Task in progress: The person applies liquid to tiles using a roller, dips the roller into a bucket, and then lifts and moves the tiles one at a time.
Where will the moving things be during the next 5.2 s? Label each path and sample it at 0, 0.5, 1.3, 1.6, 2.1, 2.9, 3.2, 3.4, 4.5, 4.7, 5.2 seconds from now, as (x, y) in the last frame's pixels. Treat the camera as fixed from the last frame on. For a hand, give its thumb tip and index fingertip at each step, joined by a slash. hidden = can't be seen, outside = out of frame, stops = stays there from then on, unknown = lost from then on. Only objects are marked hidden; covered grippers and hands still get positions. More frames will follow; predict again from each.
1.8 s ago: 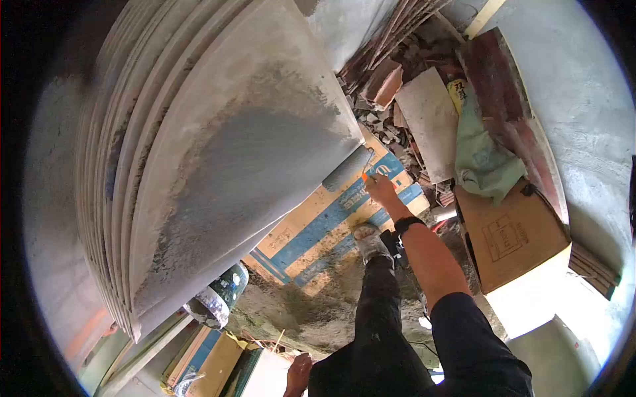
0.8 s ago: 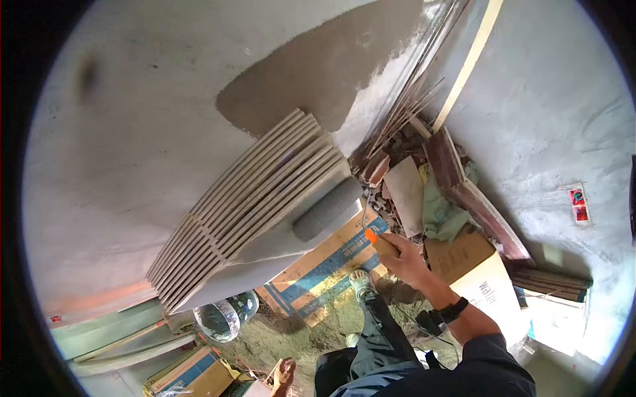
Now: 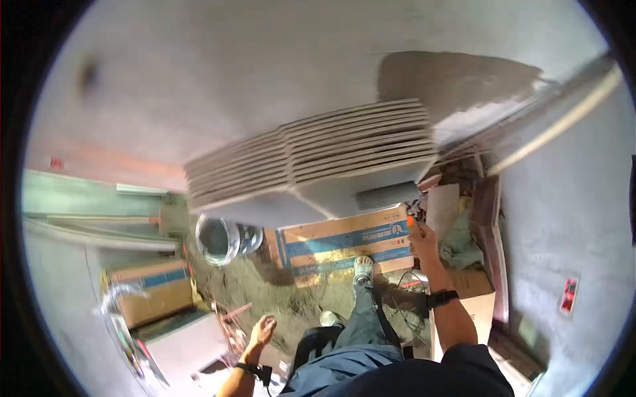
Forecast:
paint roller with orange handle: (389, 196) (375, 251) (294, 295) (271, 286) (266, 282) (248, 279) (213, 273) (204, 260) (223, 257) stops
left hand: (274, 322)/(272, 317) (258, 373)/(258, 370) (254, 393)/outside (239, 391)/outside (226, 379)/(231, 385) (221, 386)/(227, 390) (222, 390)/(227, 394) (216, 390)/(221, 394) (168, 378)/(160, 376) (166, 373)/(156, 372) (173, 378)/(162, 375)
right hand: (408, 237)/(410, 224) (393, 283)/(393, 282) (305, 324)/(305, 324) (278, 304)/(279, 308) (271, 297)/(272, 301) (251, 294)/(252, 297) (215, 292)/(217, 291) (204, 285)/(207, 277) (222, 351)/(218, 341) (207, 362)/(205, 352) (211, 381)/(209, 371)

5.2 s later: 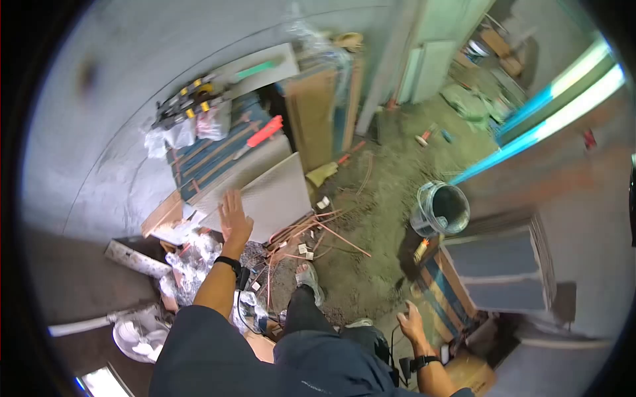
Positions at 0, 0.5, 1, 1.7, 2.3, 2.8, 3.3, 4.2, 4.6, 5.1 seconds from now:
large pale square tile: (268, 201) (278, 217) (280, 214) (385, 299) (474, 348) (466, 322) (471, 304) (470, 286) (467, 285) (471, 281)
left hand: (246, 218)/(235, 191) (268, 237)/(263, 231) (275, 233)/(269, 230) (464, 353)/(466, 350) (526, 360)/(528, 358) (525, 323)/(525, 321) (527, 304)/(527, 302) (523, 283)/(523, 282) (521, 281)/(521, 279) (524, 278)/(524, 276)
right hand: (400, 314)/(408, 301) outside outside (456, 387)/(459, 378) (537, 378)/(530, 368) (528, 339)/(525, 336) (537, 315)/(533, 313) (536, 293)/(533, 292) (534, 291)/(530, 289) (537, 288)/(534, 286)

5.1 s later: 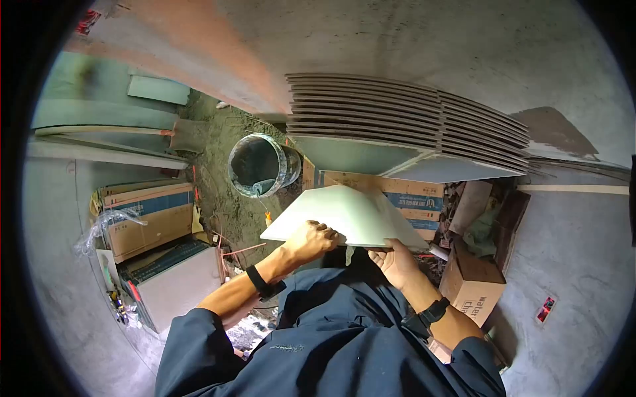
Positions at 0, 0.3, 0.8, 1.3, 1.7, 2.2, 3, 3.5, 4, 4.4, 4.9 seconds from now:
large pale square tile: (343, 216) (343, 215) (344, 246) (304, 307) (271, 329) (258, 346) (267, 331) (257, 325) stops
left hand: (331, 243)/(333, 236) (332, 242)/(335, 234) (329, 280)/(328, 274) (299, 335)/(296, 333) (277, 370)/(274, 364) (264, 373)/(261, 370) (271, 370)/(258, 365) (257, 363)/(247, 362) stops
right hand: (386, 238)/(379, 233) (387, 238)/(381, 234) (382, 255)/(372, 255) (395, 275)/(389, 261) (368, 297)/(366, 283) (389, 316)/(392, 298) (398, 233)/(396, 219) (414, 223)/(413, 212) (398, 227)/(396, 215) (378, 231)/(378, 219) (381, 234)/(382, 223)

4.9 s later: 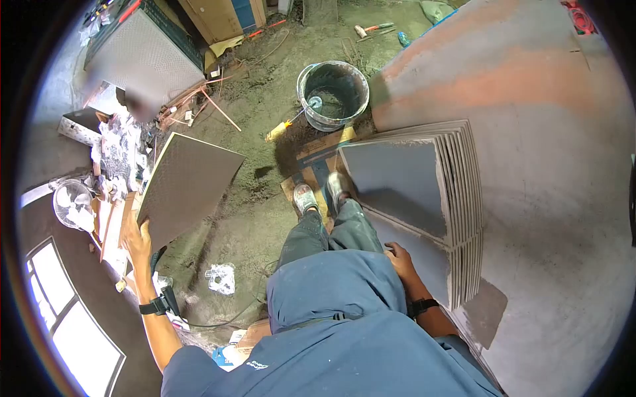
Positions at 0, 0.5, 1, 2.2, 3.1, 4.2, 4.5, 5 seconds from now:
large pale square tile: (189, 187) (188, 184) (184, 183) (186, 185) (305, 220) (402, 248) (399, 237) (401, 228)
left hand: (142, 222)/(135, 210) (142, 219)/(133, 205) (142, 218)/(131, 203) (145, 223)/(138, 211) (234, 262)/(243, 250) (385, 253)/(390, 249) (382, 240)/(386, 238) (389, 232)/(391, 228)
right hand: (384, 251)/(386, 244) (383, 247)/(385, 240) (383, 240)/(386, 233) (386, 255)/(387, 248) (394, 275)/(388, 263) (408, 294)/(404, 286) (403, 282)/(398, 274) (405, 273)/(399, 265)

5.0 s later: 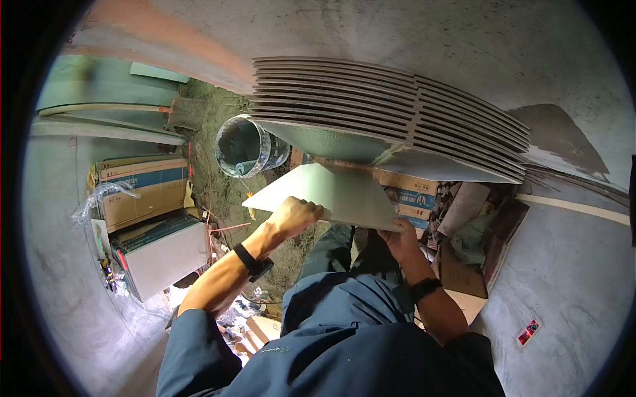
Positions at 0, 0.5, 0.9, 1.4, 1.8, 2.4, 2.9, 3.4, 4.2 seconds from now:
large pale square tile: (330, 195) (330, 192) (328, 191) (326, 189) (324, 186) (321, 174) (327, 152) (326, 147) (335, 148)
left hand: (312, 217)/(313, 210) (308, 214)/(311, 209) (304, 212)/(311, 205) (303, 208)/(309, 201) (301, 203)/(308, 196) (295, 181)/(301, 170) (288, 165)/(291, 132) (289, 158)/(292, 125) (282, 169)/(280, 137)
right hand: (396, 217)/(387, 213) (396, 214)/(387, 210) (395, 210)/(386, 206) (393, 208)/(385, 203) (392, 203)/(382, 198) (395, 181)/(381, 180) (404, 165)/(389, 168) (383, 211)/(377, 211) (378, 227)/(376, 220)

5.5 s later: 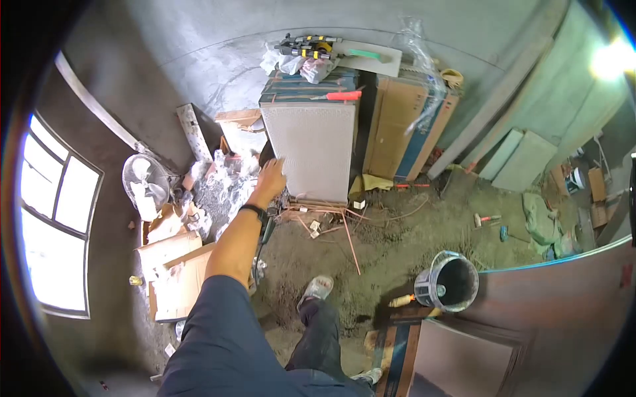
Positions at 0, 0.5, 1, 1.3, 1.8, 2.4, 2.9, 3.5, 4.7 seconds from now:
large pale square tile: (310, 151) (310, 151) (314, 155) (313, 161) (313, 183) (315, 213) (344, 348) outside outside

